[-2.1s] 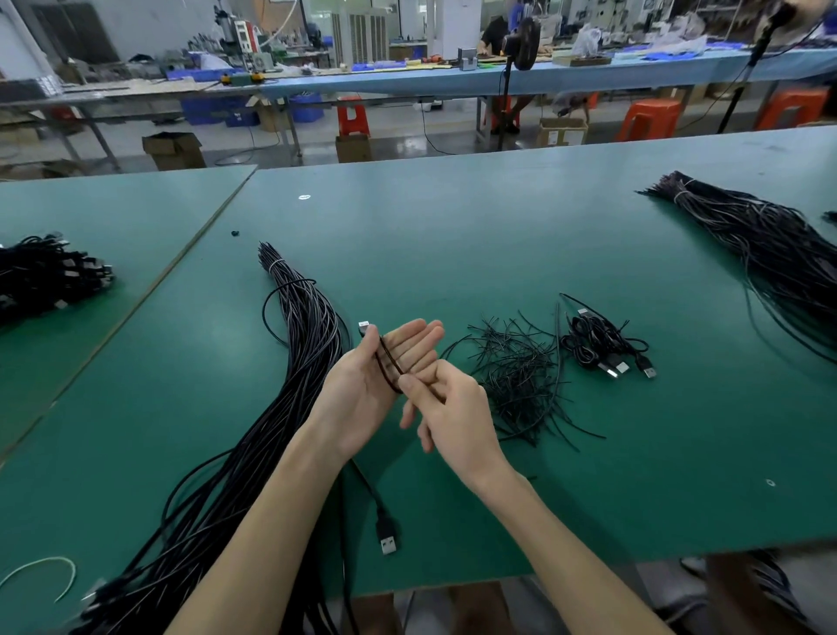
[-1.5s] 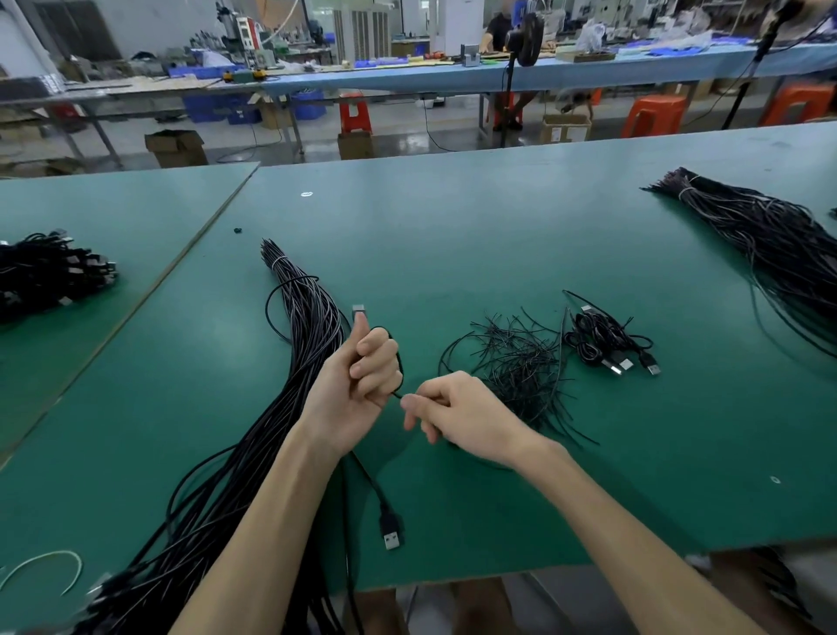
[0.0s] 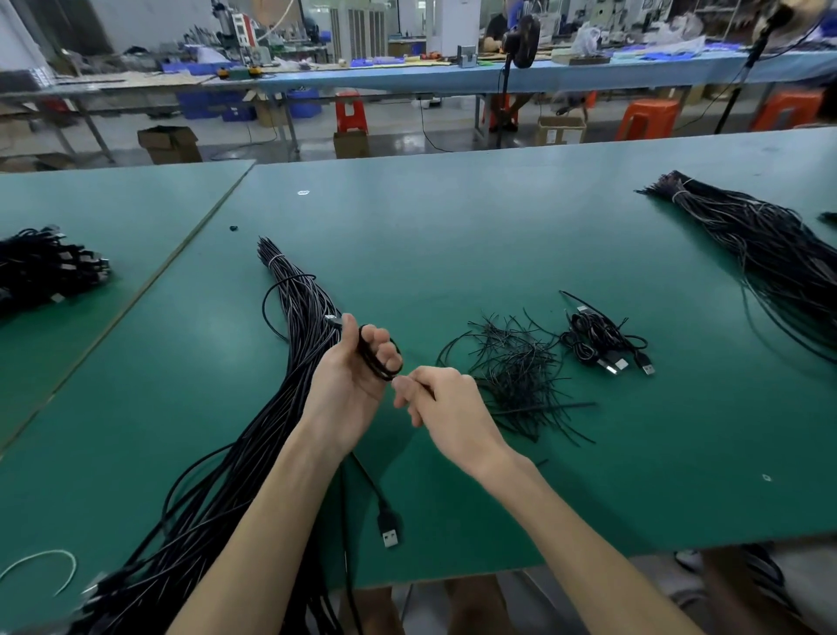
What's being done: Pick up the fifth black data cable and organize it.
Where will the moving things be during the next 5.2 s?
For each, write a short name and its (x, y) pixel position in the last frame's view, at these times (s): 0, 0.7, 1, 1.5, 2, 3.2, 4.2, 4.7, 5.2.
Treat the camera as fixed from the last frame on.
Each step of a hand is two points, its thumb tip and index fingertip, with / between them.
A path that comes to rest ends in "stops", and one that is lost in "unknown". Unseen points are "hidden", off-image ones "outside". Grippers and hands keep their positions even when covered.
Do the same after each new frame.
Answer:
black USB data cable: (378, 363) (401, 344) (398, 342) (391, 353) (373, 363) (414, 385) (387, 357) (405, 374) (413, 374)
left hand: (353, 314)/(379, 333) (420, 344)/(421, 397) (416, 344)/(437, 375) (389, 328)/(420, 351) (350, 320)/(368, 333) (424, 347)/(427, 380) (364, 323)/(368, 338) (400, 329)/(402, 358) (401, 334)/(402, 367)
right hand: (396, 377)/(401, 411) (426, 348)/(434, 386) (434, 343)/(436, 377) (396, 365)/(412, 335) (410, 392)/(415, 379) (444, 354)/(430, 368) (456, 368)/(441, 371) (436, 364)/(406, 372) (435, 368)/(425, 361)

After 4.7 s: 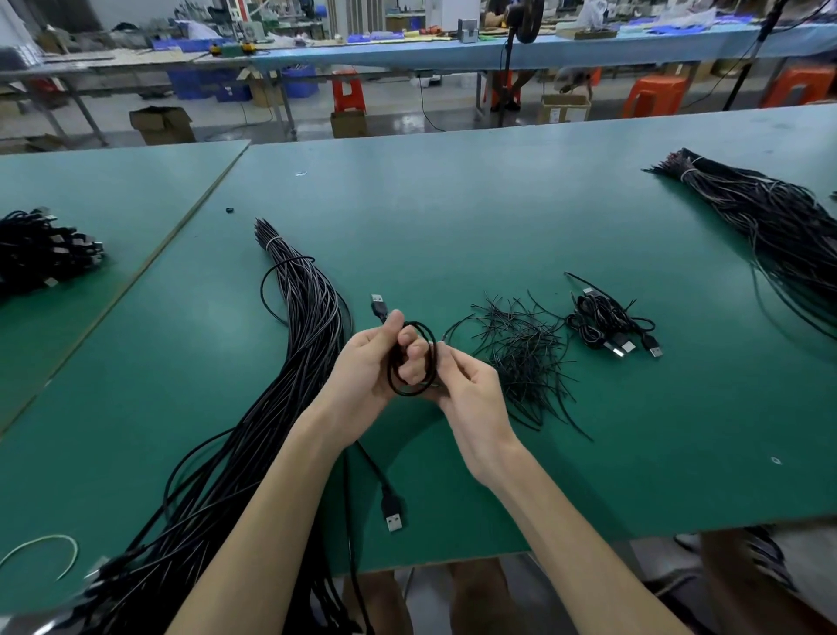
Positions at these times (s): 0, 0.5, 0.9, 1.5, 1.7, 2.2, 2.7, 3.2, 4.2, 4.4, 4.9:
black USB data cable: (408, 357) (416, 358) (415, 363) (395, 334) (386, 327) (404, 359) (409, 360) (418, 359) (380, 331) (372, 331) (400, 347)
left hand: (403, 311)/(404, 342) (404, 317)/(405, 350) (408, 319)/(417, 353) (366, 299)/(374, 328) (349, 297)/(361, 326) (394, 316)/(401, 350) (396, 320)/(413, 341) (416, 346)/(444, 338) (358, 311)/(374, 305) (353, 314)/(363, 309) (384, 327)/(395, 329)
right hand: (439, 347)/(409, 356) (439, 351)/(428, 345) (438, 354)/(424, 342) (458, 347)/(436, 355) (473, 346)/(450, 353) (430, 349)/(423, 337) (428, 359)/(424, 344) (441, 368)/(431, 337) (427, 363)/(410, 361) (430, 362)/(411, 363) (460, 343)/(445, 350)

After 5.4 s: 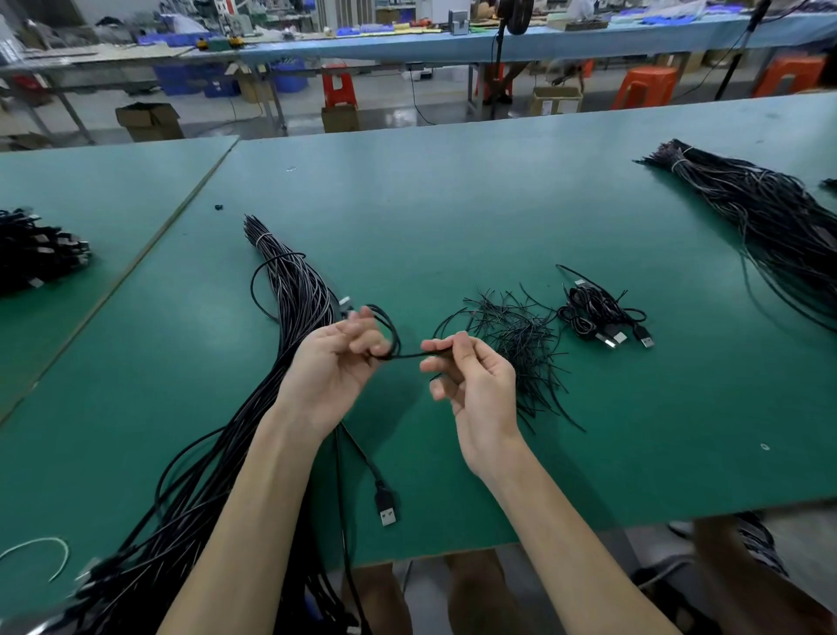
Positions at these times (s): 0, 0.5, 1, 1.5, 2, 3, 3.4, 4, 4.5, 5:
black USB data cable: (386, 333) (418, 372) (409, 372) (407, 369) (406, 359) (412, 364) (415, 365) (438, 405) (407, 350) (412, 354)
left hand: (371, 328)/(368, 312) (427, 359)/(438, 373) (416, 347)/(431, 354) (415, 350)/(427, 353) (402, 346)/(416, 343) (410, 360)/(426, 354) (411, 355)/(423, 365) (440, 399)/(441, 413) (400, 340)/(409, 348) (403, 342)/(419, 351)
right hand: (459, 339)/(436, 351) (440, 342)/(436, 344) (421, 341)/(411, 337) (411, 365)/(414, 330) (436, 346)/(418, 333) (432, 355)/(420, 337) (432, 351)/(416, 335) (472, 329)/(446, 338) (428, 346)/(421, 333) (431, 355)/(418, 338)

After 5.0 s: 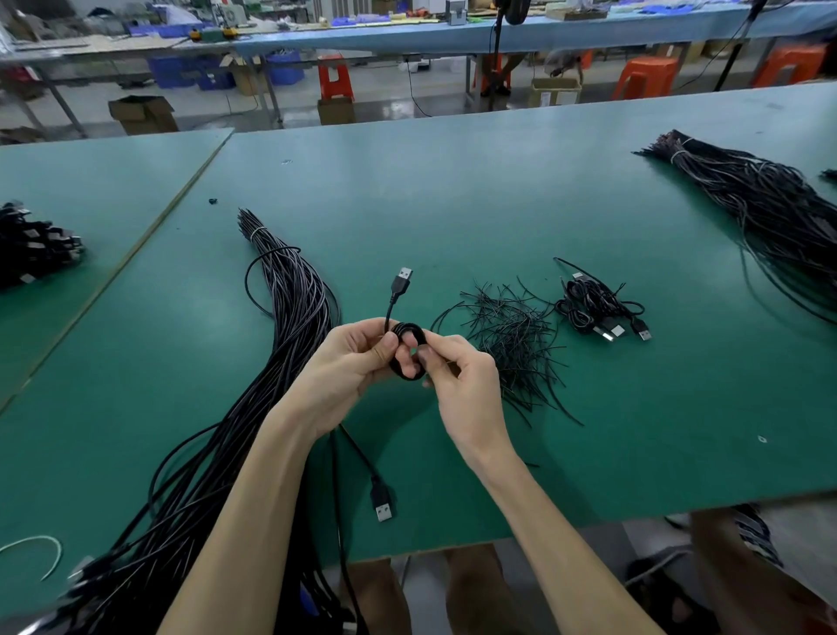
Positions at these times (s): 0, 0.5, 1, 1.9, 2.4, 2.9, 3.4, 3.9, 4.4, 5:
black USB data cable: (408, 348) (413, 351) (395, 329) (403, 339) (392, 320) (416, 345) (418, 350) (428, 348) (423, 340) (423, 339)
left hand: (399, 336)/(415, 345) (407, 341)/(421, 353) (395, 323)/(405, 334) (398, 327)/(413, 336) (380, 321)/(393, 331) (404, 332)/(414, 347) (412, 338)/(420, 357) (420, 335)/(433, 364) (419, 326)/(422, 356) (426, 329)/(436, 353)
right hand: (427, 349)/(414, 332) (430, 343)/(416, 327) (398, 348)/(407, 347) (412, 350)/(417, 357) (404, 344)/(408, 347) (440, 350)/(436, 321) (444, 350)/(434, 322) (452, 346)/(444, 321) (395, 370)/(436, 313) (427, 362)/(433, 315)

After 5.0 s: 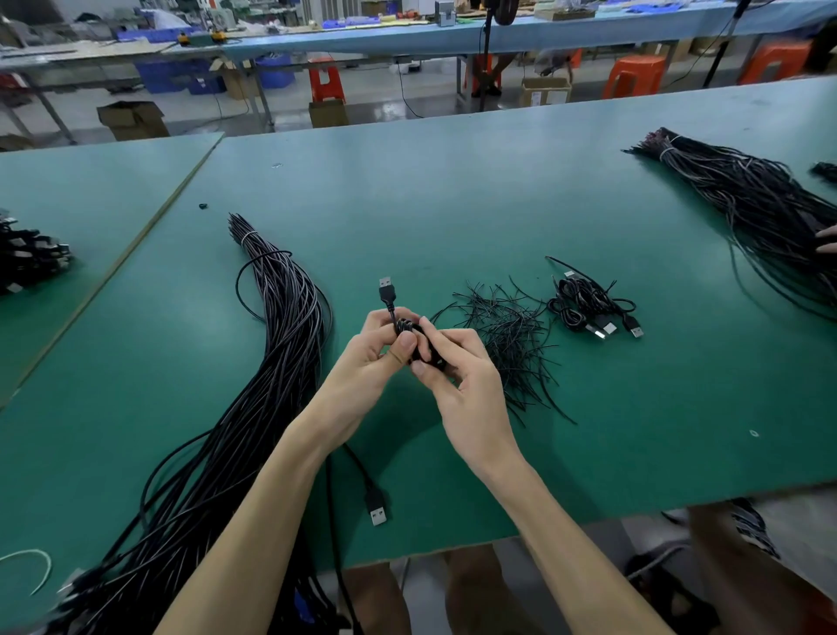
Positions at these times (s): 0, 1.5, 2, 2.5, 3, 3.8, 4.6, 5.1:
black USB data cable: (416, 342) (411, 340) (411, 343) (412, 341) (414, 347) (412, 346) (411, 341) (392, 338)
left hand: (418, 332)/(428, 355) (405, 332)/(419, 348) (408, 337)/(420, 335) (409, 334)/(385, 346) (404, 351)/(417, 364) (413, 355)/(424, 333) (416, 351)/(426, 350) (393, 334)/(406, 343)
right hand: (420, 364)/(425, 317) (414, 359)/(428, 376) (417, 364)/(434, 381) (419, 360)/(435, 376) (425, 362)/(438, 378) (419, 365)/(430, 382) (422, 361)/(434, 379) (405, 363)/(412, 358)

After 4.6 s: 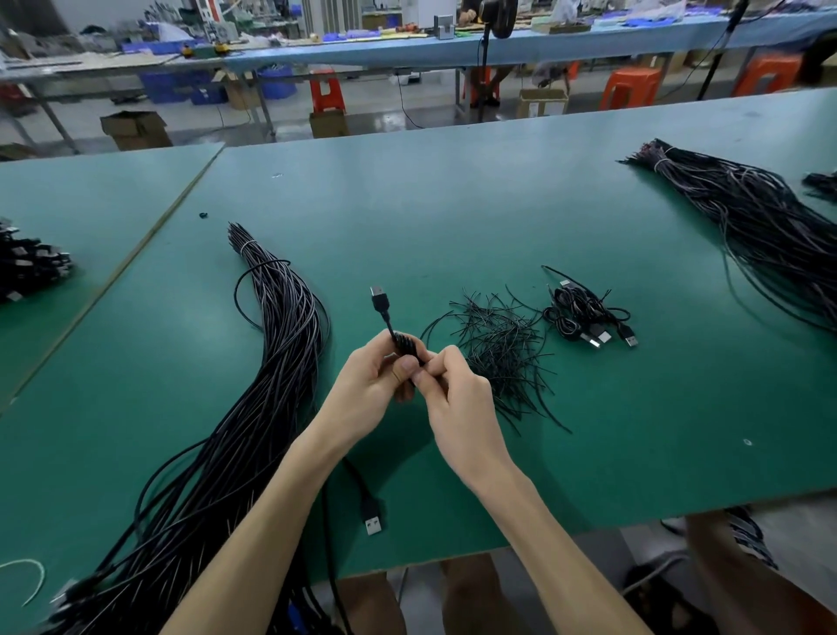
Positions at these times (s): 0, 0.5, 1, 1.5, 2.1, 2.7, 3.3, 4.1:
black USB data cable: (407, 350) (387, 346) (389, 350) (397, 355) (402, 359) (420, 377) (416, 371) (414, 373)
left hand: (411, 360)/(421, 359) (389, 342)/(401, 352) (389, 341)/(401, 352) (397, 348)/(407, 358) (405, 351)/(414, 360) (431, 373)/(430, 387) (427, 367)/(431, 383) (418, 366)/(422, 387)
right hand: (418, 370)/(429, 388) (400, 372)/(407, 367) (452, 399)/(469, 388) (448, 419)/(466, 422) (449, 338)/(454, 338) (440, 351)/(451, 353) (441, 356)/(450, 356) (437, 364)/(416, 360)

